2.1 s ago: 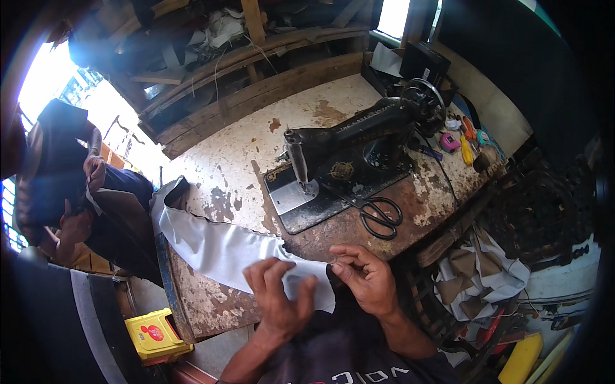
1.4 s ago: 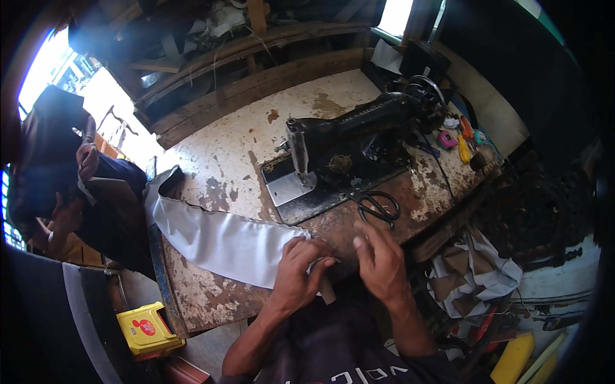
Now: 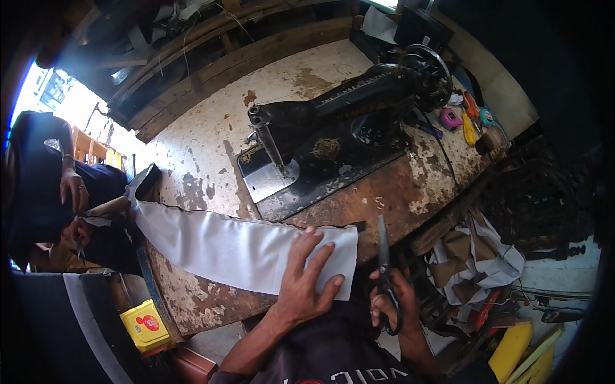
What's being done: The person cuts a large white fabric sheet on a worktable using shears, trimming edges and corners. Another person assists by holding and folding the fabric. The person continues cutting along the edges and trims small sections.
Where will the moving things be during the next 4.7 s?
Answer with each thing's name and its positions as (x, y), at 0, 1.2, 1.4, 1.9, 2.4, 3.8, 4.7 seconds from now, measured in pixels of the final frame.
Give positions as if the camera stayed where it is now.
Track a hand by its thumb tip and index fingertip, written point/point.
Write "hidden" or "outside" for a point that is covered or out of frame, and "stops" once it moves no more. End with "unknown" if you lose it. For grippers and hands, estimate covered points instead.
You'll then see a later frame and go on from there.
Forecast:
black-handled shears: (385, 276) (350, 279) (350, 279) (344, 276) (351, 275) (370, 292) (362, 287)
left hand: (339, 272)/(332, 246) (322, 258)/(316, 223) (322, 258)/(318, 223) unknown
right hand: (369, 300)/(372, 276) (367, 270)/(335, 281) (366, 269)/(334, 280) (354, 276)/(333, 282) (365, 268)/(337, 279) (389, 291)/(353, 298) (368, 293)/(350, 286)

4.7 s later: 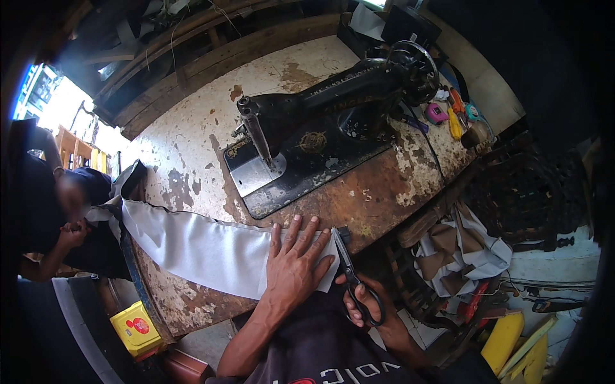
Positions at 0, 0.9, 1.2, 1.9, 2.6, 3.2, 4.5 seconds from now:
black-handled shears: (353, 279) (353, 284) (349, 282) (348, 281) (356, 286) (342, 192) (299, 212)
long white fabric piece with black trim: (221, 254) (221, 254) (221, 254) (221, 254) (221, 254) (210, 249) (180, 258)
left hand: (330, 259)/(327, 232) (330, 260)/(326, 231) (329, 259)/(325, 230) (329, 259)/(323, 229) (333, 261)/(329, 230) (209, 224)/(207, 211) (214, 245)/(198, 231)
right hand: (359, 285)/(339, 279) (373, 283)/(337, 287) (356, 291)/(335, 285) (343, 292)/(333, 280) (353, 305)/(349, 285) (365, 194)/(369, 161) (247, 226)/(250, 209)

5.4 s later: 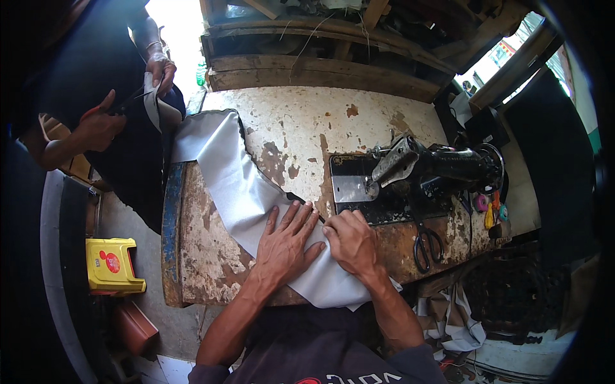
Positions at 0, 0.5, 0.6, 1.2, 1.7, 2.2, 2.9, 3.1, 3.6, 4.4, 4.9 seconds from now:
black-handled shears: (422, 233) (422, 233) (422, 233) (422, 233) (422, 233) (422, 233) (373, 269) (370, 276) stops
long white fabric piece with black trim: (264, 219) (277, 215) stops
left hand: (321, 245)/(314, 212) (321, 243)/(313, 210) (320, 242)/(313, 209) (336, 257)/(332, 223) (338, 258)/(334, 222) (338, 256)/(334, 222) (338, 261)/(340, 236) unknown
right hand: (330, 227)/(331, 225) (378, 239)/(377, 236) (386, 240)/(388, 228) (348, 242)/(349, 233) (350, 233)/(353, 225) (384, 221)/(391, 212) (362, 251)/(368, 252) (355, 251)/(362, 257) stops

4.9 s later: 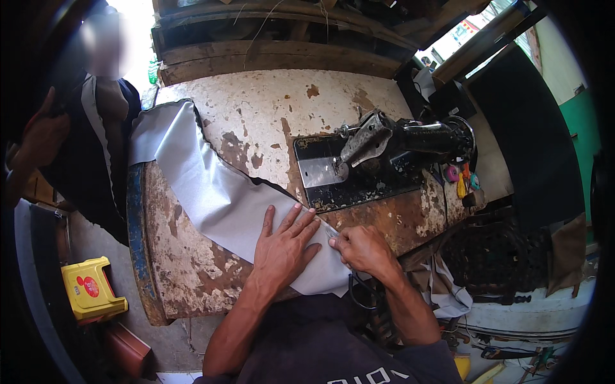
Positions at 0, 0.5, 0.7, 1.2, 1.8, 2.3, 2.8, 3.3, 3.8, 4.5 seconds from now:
black-handled shears: (353, 262) (350, 265) (350, 266) (389, 236) (395, 241) (409, 243) (392, 263) (385, 272) stops
right hand: (332, 239)/(339, 245) (331, 239)/(338, 246) (332, 237)/(338, 249) (375, 204)/(378, 201) (375, 206)/(381, 202) (388, 223)/(391, 221) (355, 248)/(361, 248) stops

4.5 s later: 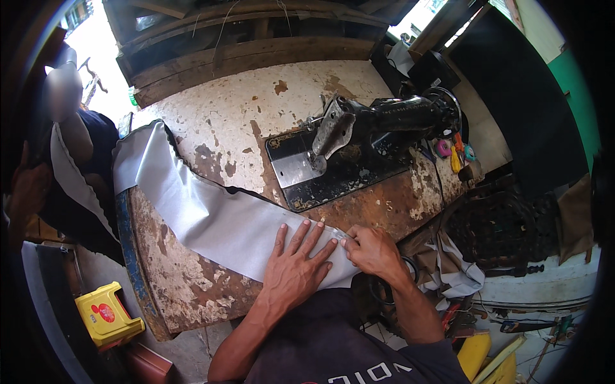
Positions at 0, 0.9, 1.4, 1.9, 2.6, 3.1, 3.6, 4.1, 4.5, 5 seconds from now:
black-handled shears: (379, 263) (381, 253) (377, 255) (374, 257) (386, 218) (386, 218) (390, 222) (380, 265) stops
right hand: (345, 241)/(350, 242) (344, 236)/(349, 236) (339, 237)/(346, 237) (342, 235)/(348, 237) (326, 232)/(323, 221) (358, 205)/(364, 206) (368, 208)/(377, 204) (351, 246)/(362, 246) (351, 245)/(362, 246) (351, 248)/(360, 250)

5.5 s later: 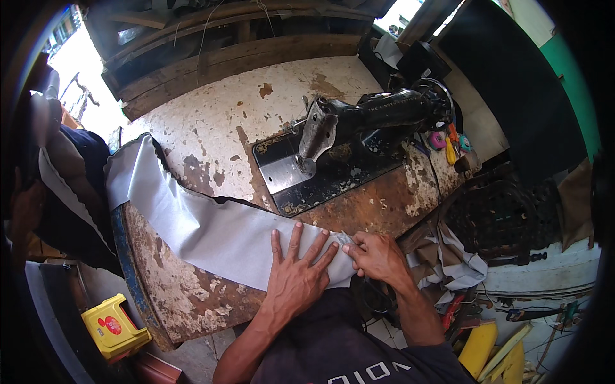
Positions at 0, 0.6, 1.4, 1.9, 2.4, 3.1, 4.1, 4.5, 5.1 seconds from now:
black-handled shears: (369, 270) (362, 271) (379, 187) (381, 182) stops
long white fabric piece with black trim: (224, 231) (224, 231) (224, 231) (224, 231) (224, 231) (216, 230) (208, 274) (200, 284) (215, 240)
left hand: (322, 272)/(336, 245) (324, 270)/(335, 244) (319, 271)/(328, 249) (317, 272)/(325, 251) (301, 252)/(304, 232) (282, 247)/(278, 236) (275, 317)/(265, 306) (246, 332)/(223, 332) (304, 245)/(319, 229)
right hand: (345, 246)/(354, 252) (350, 241)/(351, 249) (355, 190)/(356, 174) (326, 250)/(328, 245) (366, 220)/(367, 215) (291, 244)/(293, 254) (304, 199)/(301, 204) (294, 214)/(285, 202) (299, 277)/(312, 259)

